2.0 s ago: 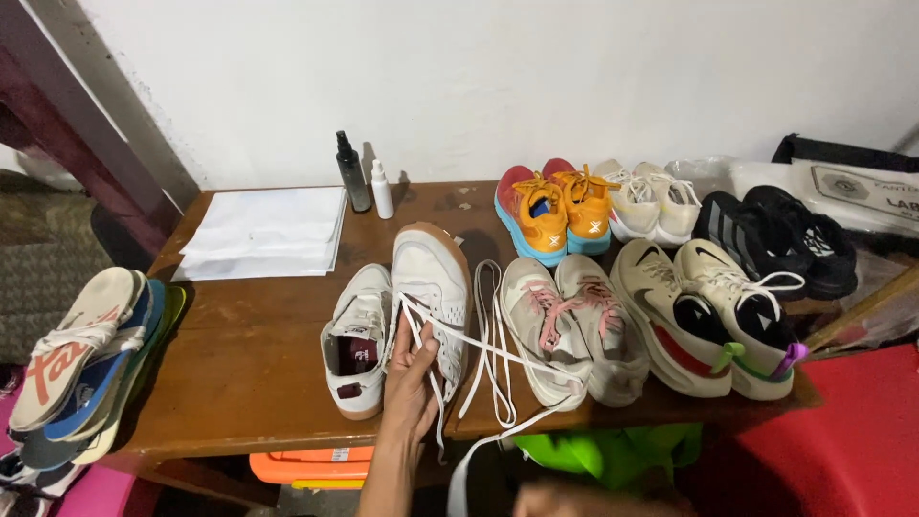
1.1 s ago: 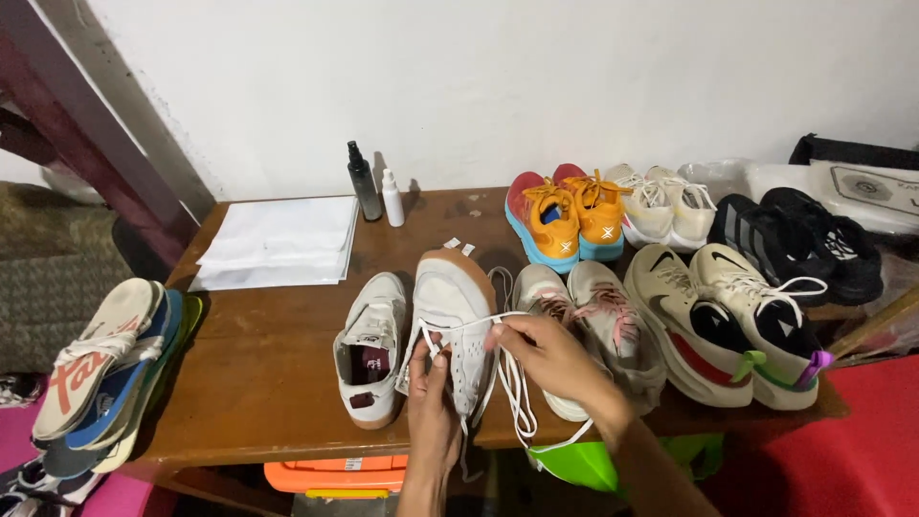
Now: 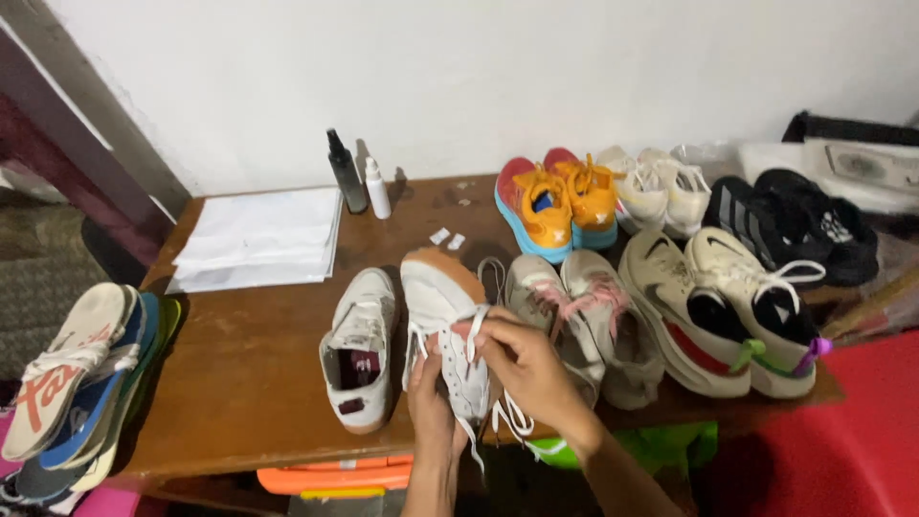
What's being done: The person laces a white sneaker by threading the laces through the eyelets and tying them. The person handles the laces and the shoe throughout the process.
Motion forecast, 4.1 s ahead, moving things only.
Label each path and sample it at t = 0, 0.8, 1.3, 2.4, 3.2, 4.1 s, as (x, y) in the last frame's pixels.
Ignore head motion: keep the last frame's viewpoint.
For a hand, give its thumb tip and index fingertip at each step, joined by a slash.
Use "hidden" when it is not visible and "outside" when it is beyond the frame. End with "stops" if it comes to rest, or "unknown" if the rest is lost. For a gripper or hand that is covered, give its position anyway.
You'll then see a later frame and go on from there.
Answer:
white shoelace: (475, 327) (492, 320) (493, 326) (483, 327) (484, 343) (467, 328)
left hand: (438, 347)/(448, 336) (424, 335)/(446, 332) (456, 341)/(465, 346) (458, 349)/(467, 343) (461, 370)/(462, 344) (445, 347)/(456, 343)
right hand: (475, 335)/(450, 326) (486, 336)/(479, 331) (475, 335)/(472, 329) (473, 337)/(470, 334) (472, 366)/(477, 346) (471, 361)/(463, 333)

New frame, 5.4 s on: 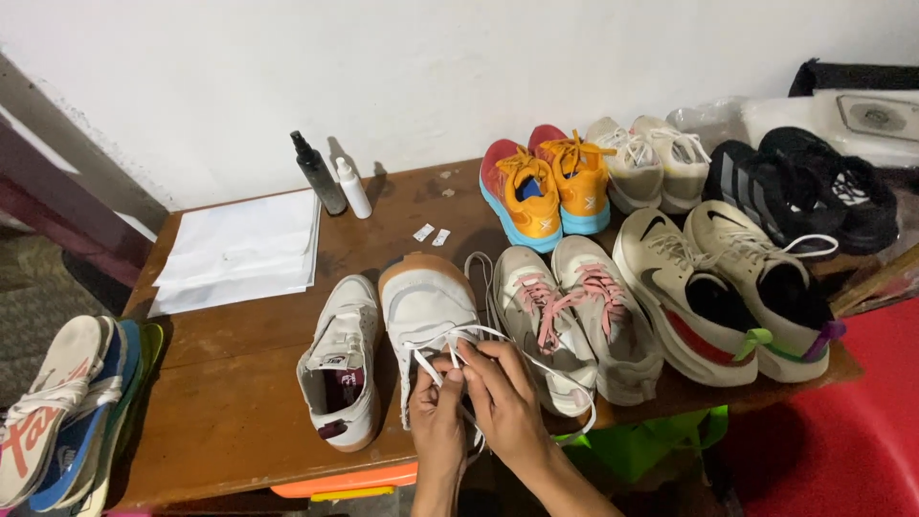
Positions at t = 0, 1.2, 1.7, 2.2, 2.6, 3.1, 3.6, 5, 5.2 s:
white sneaker with gum sole: (434, 335) (422, 339) (419, 338) (414, 325) (415, 331) (426, 341) stops
white shoelace: (458, 336) (447, 343) (444, 344) (438, 328) (445, 340) (449, 355) stops
left hand: (455, 370)/(453, 353) (438, 354)/(441, 346) (445, 356)/(448, 356) (417, 354)/(431, 331) (430, 343)/(438, 336) (438, 370)/(442, 346) (444, 347)/(445, 342) (437, 359)/(445, 343) (438, 357)/(442, 348)
right hand: (470, 372)/(460, 341) (468, 379)/(455, 354) (460, 368)/(449, 350) (457, 365)/(444, 350) (463, 363)/(446, 351) (476, 371)/(462, 352) (472, 370)/(458, 351) stops

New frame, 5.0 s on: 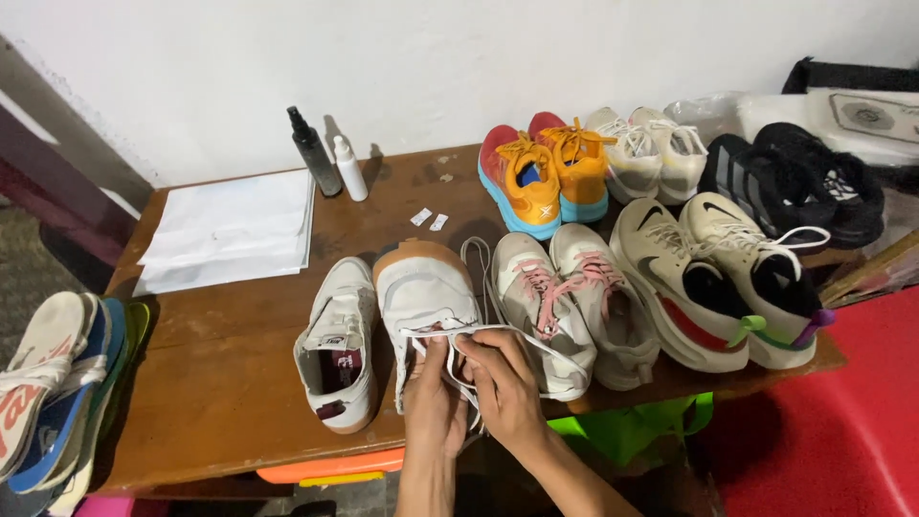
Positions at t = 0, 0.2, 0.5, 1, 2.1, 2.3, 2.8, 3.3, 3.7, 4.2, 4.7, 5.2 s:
white sneaker with gum sole: (429, 322) (425, 320) (427, 329) (432, 325) (437, 299) (412, 306) (405, 314) (434, 292) (415, 298) (432, 293) (420, 282) (399, 260)
white shoelace: (451, 339) (446, 336) (441, 348) (454, 349) (459, 377) (442, 377) (434, 384) (456, 361) (442, 361) (452, 359) (449, 345) (416, 301)
left hand: (436, 337)/(443, 322) (437, 335)/(441, 327) (428, 347)/(438, 335) (448, 342)/(451, 331) (440, 332)/(447, 302) (426, 332)/(430, 301) (396, 339)/(422, 307) (414, 317)/(439, 302) (407, 298)/(437, 292) (425, 298)/(443, 296) (430, 280)/(442, 297) (400, 259)/(415, 252)
right hand: (479, 358)/(459, 338) (478, 353)/(459, 334) (473, 366)/(454, 343) (485, 360)/(466, 341) (466, 356)/(454, 331) (446, 361)/(434, 339) (444, 360)/(439, 343) (446, 335)/(464, 319) (447, 319)/(452, 319) (459, 320)/(468, 326) (449, 296)/(458, 310) (427, 285)/(438, 290)

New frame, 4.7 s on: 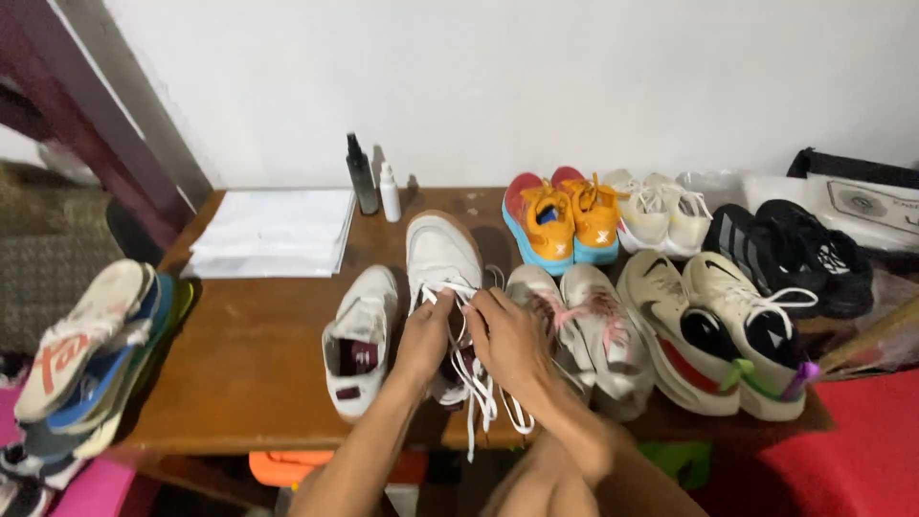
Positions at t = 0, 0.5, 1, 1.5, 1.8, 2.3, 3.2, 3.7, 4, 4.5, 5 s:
white sneaker with gum sole: (444, 289) (428, 267) (437, 274) (436, 280) (427, 281) (430, 279) (428, 283) (437, 281) (439, 284) (446, 287) (449, 280)
white shoelace: (462, 348) (438, 304) (446, 290) (455, 298) (446, 300) (450, 304) (450, 303) (451, 302) (451, 302) (462, 304) (459, 298)
left hand: (452, 288)/(459, 308) (429, 266)/(442, 263) (441, 297)/(432, 307) (443, 299)/(447, 297) (433, 294)/(444, 295) (439, 294)/(452, 298) (437, 295)/(449, 300) (439, 296)/(444, 304) (446, 305)/(450, 308) (464, 315)/(467, 310) (463, 329)/(466, 321)
right hand: (469, 300)/(475, 315) (450, 291)/(458, 298) (460, 311)/(463, 292) (465, 314)/(461, 268) (457, 316)/(449, 278) (466, 319)/(452, 278) (469, 323)/(453, 283) (448, 320)/(456, 274) (449, 310)/(460, 276) (474, 301)/(474, 276) (468, 305)/(474, 275)

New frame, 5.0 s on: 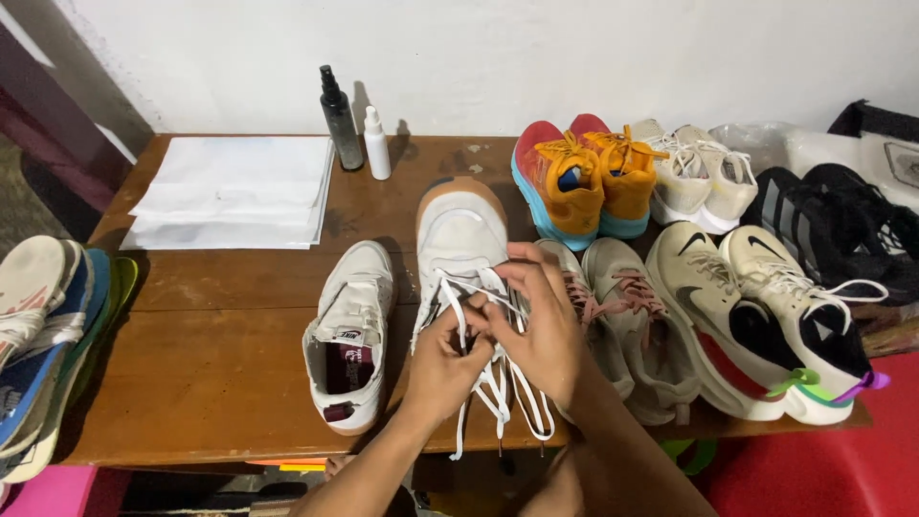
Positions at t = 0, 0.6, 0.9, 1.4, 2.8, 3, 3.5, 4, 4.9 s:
left hand: (481, 336)/(485, 326) (461, 297)/(469, 287) (473, 315)/(476, 317) (469, 299)/(476, 289) (486, 336)/(488, 333) (483, 328)/(487, 329) (457, 312)/(475, 304) (470, 329)/(479, 310) (460, 306)/(479, 285)
right hand: (489, 310)/(497, 272) (489, 317)/(486, 284) (497, 320)/(489, 286) (501, 322)/(487, 286) (514, 324)/(496, 287) (500, 317)/(500, 282) (496, 315)/(492, 272) (498, 319)/(488, 270) (504, 324)/(492, 274)

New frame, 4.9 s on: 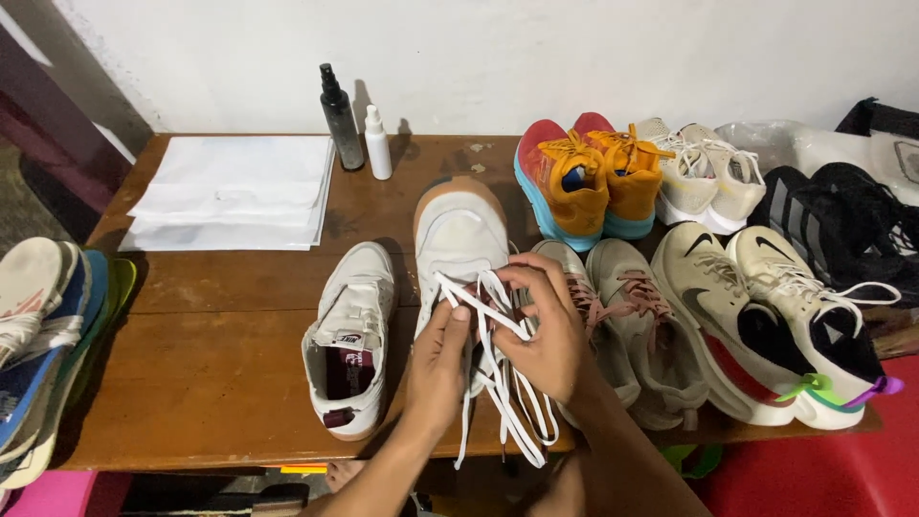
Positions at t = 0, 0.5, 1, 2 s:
left hand: (463, 309)/(483, 287) (472, 311)/(483, 289) (478, 315)/(490, 308) (464, 322)/(475, 303)

